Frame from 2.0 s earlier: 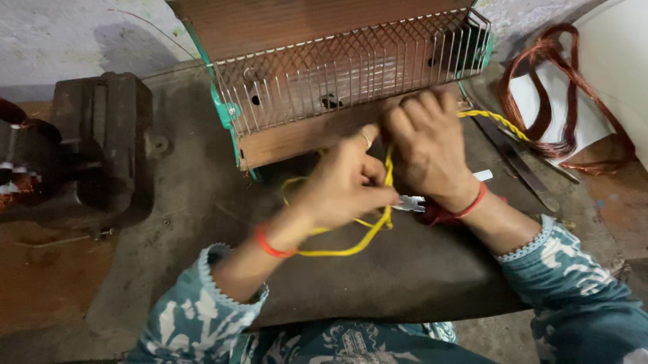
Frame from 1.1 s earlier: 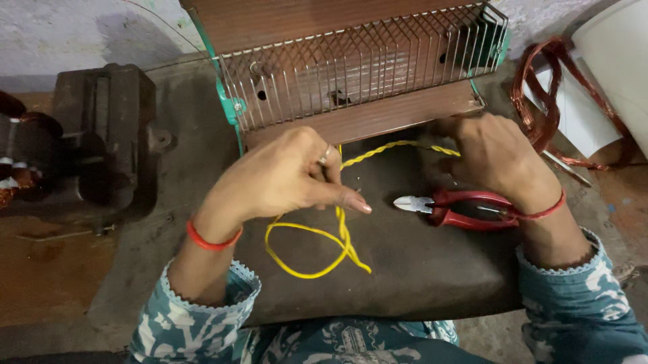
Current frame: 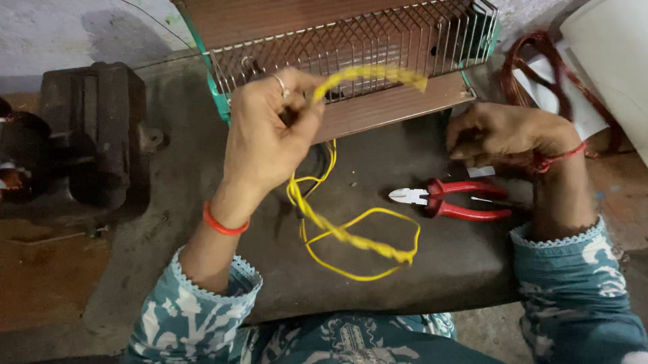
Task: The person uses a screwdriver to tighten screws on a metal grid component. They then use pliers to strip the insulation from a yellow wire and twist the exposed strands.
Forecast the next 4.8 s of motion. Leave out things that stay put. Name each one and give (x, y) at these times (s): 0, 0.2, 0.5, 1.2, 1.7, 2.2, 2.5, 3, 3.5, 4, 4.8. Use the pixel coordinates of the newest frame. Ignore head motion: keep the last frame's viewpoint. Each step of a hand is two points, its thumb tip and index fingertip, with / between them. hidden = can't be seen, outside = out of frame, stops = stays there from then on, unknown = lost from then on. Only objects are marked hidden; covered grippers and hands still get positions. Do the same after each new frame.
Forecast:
yellow twisted wire: (309, 210) (313, 216) (325, 221) (328, 230) (341, 248) (335, 243) (335, 245) (336, 245) (342, 235) (341, 242) (339, 241)
coil of copper wire: (559, 91) (556, 83) (552, 89) (575, 121) (563, 109) stops
left hand: (320, 102)/(325, 84) (329, 129)/(327, 117) (329, 133)/(334, 102) (339, 155)/(360, 111) (373, 129)/(360, 89) (354, 118)/(351, 113) (349, 122)/(347, 117) (366, 129)/(366, 124) (364, 121)/(365, 121) (367, 128)/(360, 126) (354, 115)/(351, 113)
right hand: (457, 161)/(454, 154) (490, 142)/(489, 145) (520, 164)/(471, 165) (508, 67)/(525, 44) (369, 106)/(367, 105) (373, 106)/(386, 104) (366, 115)/(382, 116) (413, 76)/(412, 79) (402, 88)/(409, 90) (401, 77)/(401, 115) (404, 105)/(392, 91)

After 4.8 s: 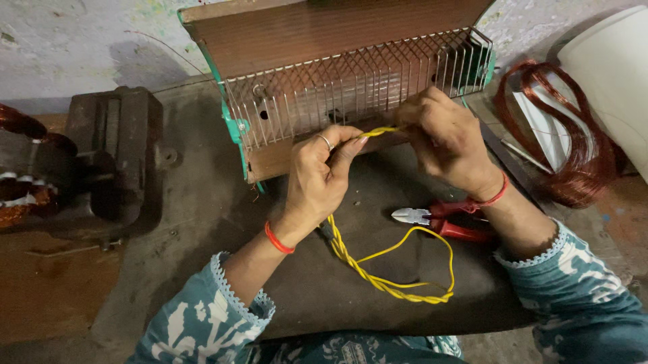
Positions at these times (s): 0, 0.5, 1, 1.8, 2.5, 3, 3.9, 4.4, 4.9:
yellow twisted wire: (347, 258) (346, 260) (349, 260) (348, 264) (345, 267) (348, 275) (349, 271) stops
red-handled cutting pliers: (444, 219) (444, 219) (444, 219) (444, 219) (444, 219) (444, 219) (444, 219) (444, 219) (425, 201)
left hand: (361, 138)/(359, 136) (369, 147)/(367, 144) (367, 144)/(364, 143) (376, 155)/(368, 156) (376, 148)/(375, 156) (384, 159)/(370, 165) (372, 148)/(372, 163) (359, 139)/(362, 142) (357, 140)/(359, 146)
right hand: (409, 129)/(397, 117) (400, 120)/(403, 140) (420, 129)/(410, 138) (385, 135)/(407, 143) (403, 128)/(396, 126) (401, 118)/(404, 144) (392, 132)/(397, 142) (408, 217)/(411, 194) (396, 200)/(388, 181)

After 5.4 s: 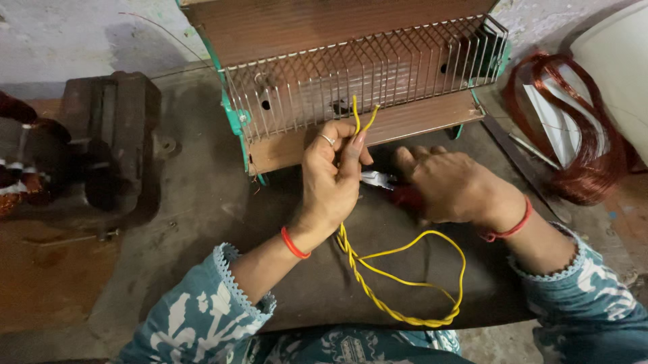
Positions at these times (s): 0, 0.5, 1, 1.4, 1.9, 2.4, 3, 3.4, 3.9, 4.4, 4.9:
red-handled cutting pliers: (411, 193) (444, 160) (417, 152) (435, 134) (428, 139) (421, 145) (409, 149) (407, 150) (424, 148) (420, 148) (415, 149)
left hand: (361, 137)/(362, 141) (358, 137)/(358, 139) (357, 137)/(357, 137) (352, 136)/(355, 134) (355, 136)/(357, 138) (358, 135)/(360, 138) (352, 132)/(352, 131) stops
right hand: (424, 225)/(401, 146) (465, 181)/(446, 156) (428, 180)/(408, 154) (446, 158)/(431, 141) (445, 165)/(439, 149) (428, 174)/(424, 153) (400, 175)/(411, 144) (398, 191)/(413, 162) (414, 180)/(415, 160) (412, 180)/(420, 160) (407, 182)/(415, 160)

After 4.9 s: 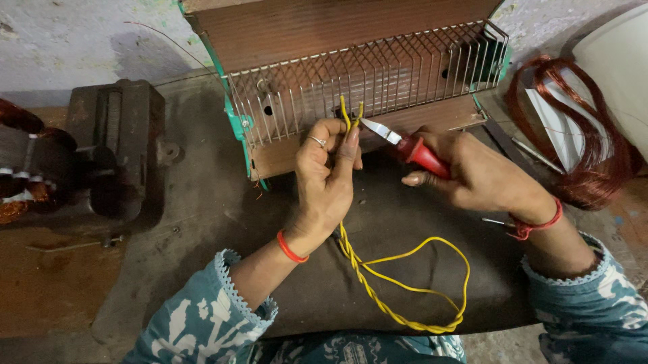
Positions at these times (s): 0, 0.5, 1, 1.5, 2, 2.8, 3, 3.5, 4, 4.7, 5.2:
red-handled cutting pliers: (417, 153) (419, 150) (427, 148) (430, 148) (419, 156) (426, 151) (423, 151) (418, 153) stops
right hand: (410, 186)/(417, 163) (409, 179)/(414, 155) (422, 181)/(426, 152) (429, 168)/(424, 129) (404, 176)/(415, 153) (442, 173)/(428, 148) (439, 173)/(420, 153) (432, 183)/(424, 159) (432, 185)/(432, 164) (407, 186)/(403, 157) (414, 179)/(407, 143)

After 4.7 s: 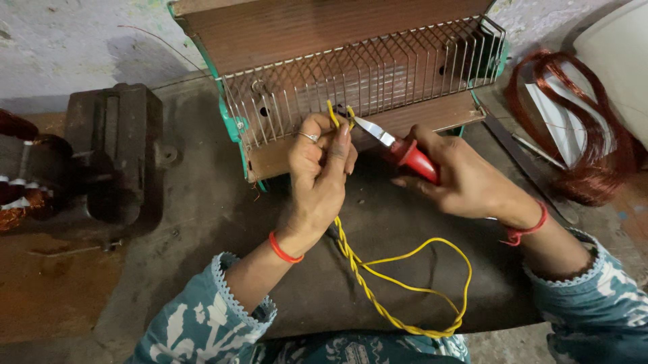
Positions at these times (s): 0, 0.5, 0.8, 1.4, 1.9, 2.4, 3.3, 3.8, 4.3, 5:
red-handled cutting pliers: (408, 155) (410, 152) (422, 154) (423, 153) (397, 169) (391, 171) (392, 173) (393, 166) (392, 169) (392, 171)
left hand: (345, 128)/(345, 137) (349, 131)/(350, 138) (356, 136)/(357, 134) (353, 133)/(355, 133) (354, 140)/(359, 140) (351, 137)/(359, 137) (353, 138)/(361, 134) (353, 139)/(364, 138) (351, 138)/(360, 142) (350, 138)/(359, 142)
right hand: (403, 184)/(399, 155) (411, 177)/(403, 140) (424, 178)/(415, 161) (436, 183)/(418, 159) (400, 200)/(393, 169) (392, 203)/(395, 153) (392, 203)/(392, 158) (396, 191)/(398, 152) (395, 195)/(395, 152) (395, 199)/(387, 160)

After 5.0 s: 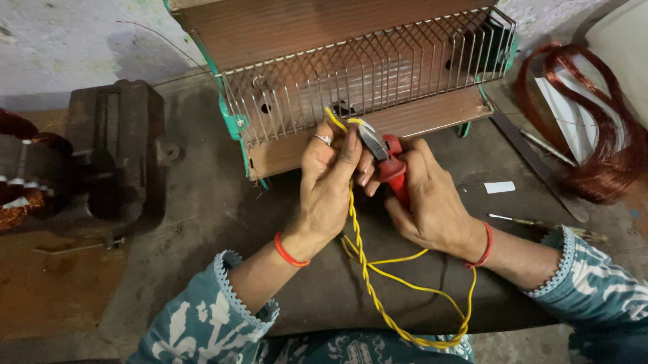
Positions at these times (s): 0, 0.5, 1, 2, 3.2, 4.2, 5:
red-handled cutting pliers: (394, 168) (396, 170) (395, 172) (402, 163) (431, 124) (408, 165) (419, 155)
left hand: (350, 134)/(360, 139) (352, 134)/(361, 139) (360, 141)/(357, 142) (355, 134)/(354, 141) (354, 129)/(348, 145) (362, 133)/(355, 142) (350, 131)/(344, 139)
right hand: (397, 196)/(389, 156) (389, 191)/(406, 148) (370, 194)/(388, 164) (397, 195)/(393, 178) (432, 134)/(439, 114) (422, 207)/(405, 189) (434, 193)/(425, 164)

